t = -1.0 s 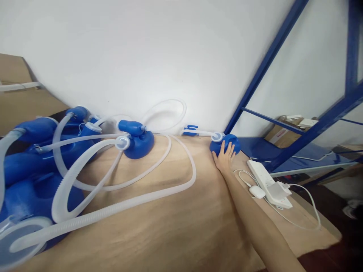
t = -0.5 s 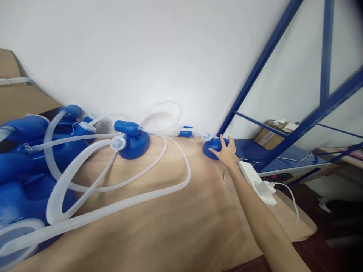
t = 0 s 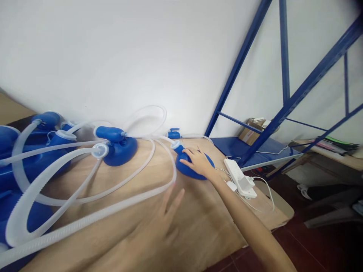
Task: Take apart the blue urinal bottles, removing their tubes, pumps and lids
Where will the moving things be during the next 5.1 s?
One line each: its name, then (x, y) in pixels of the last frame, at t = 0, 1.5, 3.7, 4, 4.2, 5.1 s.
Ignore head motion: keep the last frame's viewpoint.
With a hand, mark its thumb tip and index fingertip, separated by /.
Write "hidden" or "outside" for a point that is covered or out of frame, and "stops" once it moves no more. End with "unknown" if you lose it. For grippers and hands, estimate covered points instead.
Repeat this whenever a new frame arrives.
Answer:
blue urinal bottle: (194, 164) (196, 184) (175, 178) stops
blue funnel cup with handle: (174, 134) (174, 134) (201, 121) (202, 129) (197, 129) (173, 147)
white corrugated tube: (196, 136) (196, 136) (197, 160) (188, 159) (180, 153) (228, 155)
translucent bottle cap with nozzle: (176, 145) (165, 161) hidden (163, 214) (156, 196) (161, 160)
translucent round cup lid: hidden hidden (194, 115) (194, 123) (188, 119) (156, 146)
white cup rim ring: (168, 134) (168, 134) (194, 115) (194, 123) (188, 120) (160, 146)
right hand: (182, 159)/(183, 152) (180, 173)/(179, 164) (200, 121)/(208, 125) (204, 130)/(215, 134) (200, 130)/(211, 137) (171, 153)/(177, 149)

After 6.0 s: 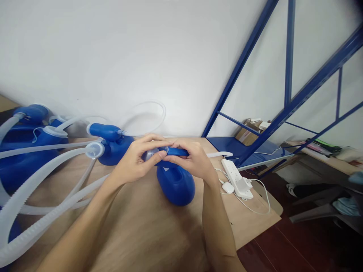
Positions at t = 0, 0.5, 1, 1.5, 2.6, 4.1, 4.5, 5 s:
blue funnel cup with handle: (168, 153) (171, 153) (172, 154) (179, 148) (166, 149) (170, 153) (171, 152) (201, 131)
white corrugated tube: (219, 154) (223, 152) (223, 153) (229, 156) (222, 158) (222, 154) (223, 150) (217, 149)
translucent round cup lid: (149, 155) (152, 153) (152, 154) (160, 143) (139, 141) hidden hidden hidden
white cup rim ring: hidden hidden hidden (164, 142) (150, 144) (157, 150) (153, 145) hidden
left hand: (165, 150)/(174, 145) (168, 151)/(167, 150) (168, 152)/(167, 153) (170, 150)/(160, 125) (139, 130)/(148, 144) (164, 151)/(156, 157) (153, 140)/(146, 152) (132, 162)/(127, 163)
right hand: (162, 155)/(170, 154) (164, 154)/(170, 154) (165, 155)/(170, 154) (177, 144)/(181, 146) (161, 160)/(162, 141) (167, 162)/(162, 143) (172, 160)/(166, 144) (194, 145)/(207, 122)

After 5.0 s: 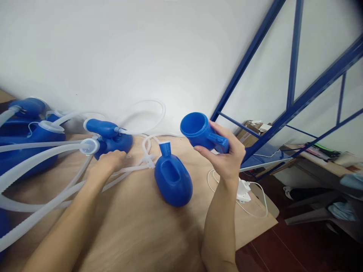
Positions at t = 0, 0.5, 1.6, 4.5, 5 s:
blue funnel cup with handle: (201, 132) (165, 150) (143, 128) hidden hidden
white corrugated tube: (217, 151) (228, 159) (215, 136) (127, 137) (166, 155)
left hand: (130, 160)/(125, 161) (146, 129)/(155, 128) (138, 131)/(129, 116) unknown
right hand: (193, 146)/(208, 123) (163, 167)/(165, 140) (172, 131)/(165, 141) (116, 223)/(137, 228) unknown

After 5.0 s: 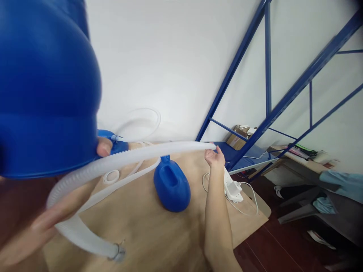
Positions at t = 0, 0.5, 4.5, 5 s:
white corrugated tube: (156, 156) (177, 164) (249, 100) (196, 140)

